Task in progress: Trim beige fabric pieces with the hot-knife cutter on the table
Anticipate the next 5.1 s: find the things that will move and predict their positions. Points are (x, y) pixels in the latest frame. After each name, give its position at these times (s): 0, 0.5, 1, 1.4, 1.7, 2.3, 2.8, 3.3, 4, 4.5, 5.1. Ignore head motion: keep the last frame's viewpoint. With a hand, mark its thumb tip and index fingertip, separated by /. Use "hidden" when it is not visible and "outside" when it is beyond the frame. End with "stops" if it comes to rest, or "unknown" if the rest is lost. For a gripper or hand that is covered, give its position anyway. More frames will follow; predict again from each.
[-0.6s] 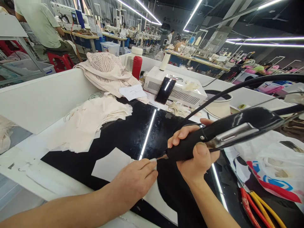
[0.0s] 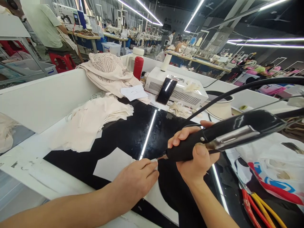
black hot-knife cutter: (222, 135) (220, 136) (226, 136) outside outside (296, 197) (296, 196) (299, 198) (302, 210) outside outside
curved beige fabric piece: (123, 167) (124, 167) (126, 165) (120, 162) (124, 163) (122, 162) (122, 162) (123, 160) (122, 161) (124, 160) (124, 158)
left hand: (150, 172)/(156, 174) (150, 172)/(155, 173) (149, 172)/(155, 171) (155, 181)/(161, 177) (164, 204)/(168, 198) (162, 205)/(166, 193) (160, 203)/(165, 189) (160, 203)/(164, 190) (158, 200)/(166, 189) (151, 181)/(159, 181) (148, 182)/(154, 185)
right hand: (193, 141)/(203, 125) (191, 142)/(199, 126) (198, 139)/(206, 123) (265, 202)/(265, 168) (260, 208)/(260, 173) (243, 201)/(243, 167) (241, 201)/(244, 168) (249, 200)/(247, 170) (254, 219)/(244, 180) (255, 224)/(244, 182) outside/(256, 184)

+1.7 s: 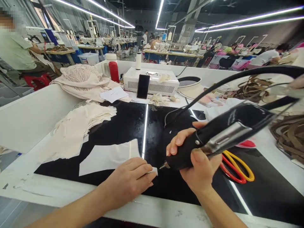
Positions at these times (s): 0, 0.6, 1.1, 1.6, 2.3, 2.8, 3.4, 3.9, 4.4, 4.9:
black hot-knife cutter: (219, 135) (209, 133) (209, 132) (211, 133) (212, 140) (213, 140) (218, 143) (216, 141) (195, 132) (196, 133)
left hand: (153, 180)/(156, 175) (152, 182)/(155, 172) (150, 181)/(154, 169) (150, 181)/(154, 170) (149, 180)/(155, 169) (139, 165)/(146, 163) (138, 168)/(144, 169) (137, 168)/(147, 169) (141, 168)/(149, 168) (142, 168)/(150, 169)
right hand: (190, 147)/(195, 127) (182, 147)/(187, 126) (181, 147)/(186, 127) (183, 144)/(189, 128) (185, 154)/(188, 135) (183, 156)/(186, 137) (189, 160)/(192, 135) (186, 157)/(191, 134) (173, 141)/(180, 124) (173, 140)/(182, 124)

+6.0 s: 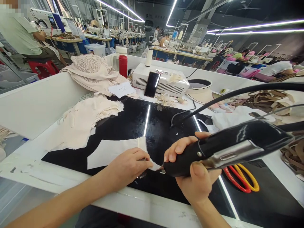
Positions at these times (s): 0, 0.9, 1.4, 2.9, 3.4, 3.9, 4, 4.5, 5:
black hot-knife cutter: (226, 148) (242, 154) (243, 153) (224, 141) (233, 142) (220, 141) (219, 140) (235, 146) (230, 143)
curved beige fabric piece: (119, 151) (119, 150) (118, 150) (118, 149) (119, 149) (118, 149) (118, 149) (119, 150) (134, 154)
left hand: (148, 166)/(154, 167) (151, 164)/(150, 169) (152, 161)/(150, 163) (145, 165)/(154, 165) (145, 165)/(154, 164) (147, 166)/(155, 164) (147, 166)/(155, 165) (145, 164)/(154, 164) (132, 153)/(142, 154)
right hand: (192, 160)/(199, 136) (204, 159)/(213, 139) (202, 158)/(211, 139) (190, 150)/(197, 131) (197, 148)/(203, 132) (186, 149)/(193, 131) (186, 147)/(193, 131) (199, 152)/(207, 135) (197, 148)/(206, 131)

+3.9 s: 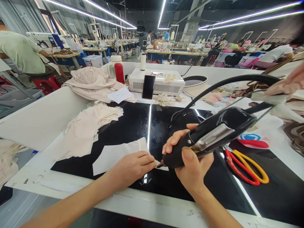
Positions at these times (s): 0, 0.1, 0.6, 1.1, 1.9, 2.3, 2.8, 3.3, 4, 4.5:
black hot-knife cutter: (211, 134) (210, 134) (225, 138) (219, 134) (199, 123) (194, 123) (191, 122) (192, 124) (190, 127) (199, 127)
curved beige fabric piece: (122, 153) (122, 153) (122, 154) (137, 157) (135, 180) (134, 180) stops
left hand: (150, 167)/(159, 165) (150, 167)/(159, 165) (149, 166)/(157, 165) (135, 155)/(145, 155) (156, 168)/(165, 157) (153, 168)/(162, 157) (152, 170)/(161, 154) (152, 170)/(160, 154) (151, 168)/(161, 149) (138, 165)/(145, 164)
right hand: (181, 145)/(188, 128) (181, 144)/(187, 128) (194, 147)/(201, 131) (192, 144)/(201, 127) (185, 130)/(193, 119) (180, 131)/(184, 125) (175, 130)/(181, 125) (172, 134)/(178, 126) (174, 139)/(179, 127) (177, 138)/(185, 121)

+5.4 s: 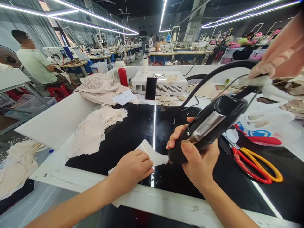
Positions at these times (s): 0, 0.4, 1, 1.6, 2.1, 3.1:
black hot-knife cutter: (207, 128) (210, 125) (235, 118) stops
curved beige fabric piece: (148, 155) (148, 154) (146, 163) (147, 169) (150, 167) (148, 156)
left hand: (153, 167)/(150, 168) (148, 162)/(148, 170) (147, 160)/(151, 158) (148, 158)/(154, 158) (147, 158)/(154, 159) (139, 160)/(150, 159)
right hand: (178, 140)/(188, 124) (182, 141)/(192, 130) (186, 166)/(183, 164) (161, 167)/(158, 163) (165, 175)/(163, 174) (212, 177)/(203, 177)

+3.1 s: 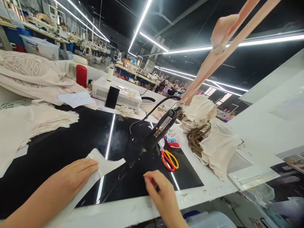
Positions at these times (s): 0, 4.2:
curved beige fabric piece: (97, 170) (84, 210)
red and yellow scissors: (167, 158) (102, 195)
left hand: (83, 177)/(99, 173) (73, 204)/(76, 210)
right hand: (149, 177)/(144, 179) (85, 204)/(99, 177)

